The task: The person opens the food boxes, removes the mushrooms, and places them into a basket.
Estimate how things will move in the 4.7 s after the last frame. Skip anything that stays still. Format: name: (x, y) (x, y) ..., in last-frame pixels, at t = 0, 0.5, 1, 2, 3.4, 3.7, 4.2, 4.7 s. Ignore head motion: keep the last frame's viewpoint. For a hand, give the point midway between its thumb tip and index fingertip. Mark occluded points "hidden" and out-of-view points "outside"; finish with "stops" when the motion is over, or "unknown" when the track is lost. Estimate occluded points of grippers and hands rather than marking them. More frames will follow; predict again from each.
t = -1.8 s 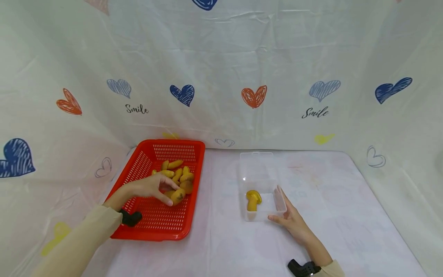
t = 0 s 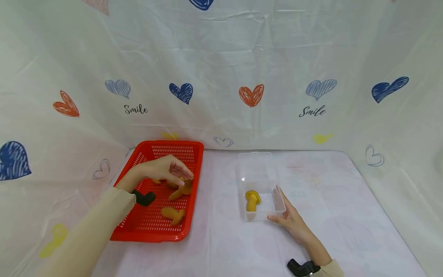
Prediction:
yellow mushroom: (253, 200) (253, 200) (253, 200) (254, 200) (255, 200) (256, 197) (243, 181) (203, 170)
left hand: (185, 182) (227, 175) (253, 192) (254, 212) (256, 208) (261, 203) (250, 182) (209, 168)

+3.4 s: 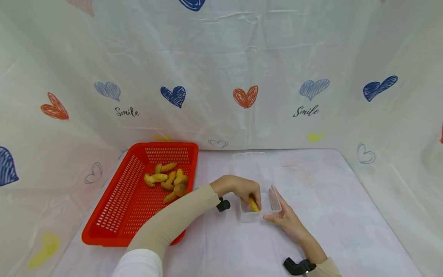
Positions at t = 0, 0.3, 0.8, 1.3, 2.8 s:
yellow mushroom: (253, 203) (254, 200) (240, 185) (199, 176) (147, 197)
left hand: (254, 212) (259, 207) (247, 186) (205, 173) (151, 194)

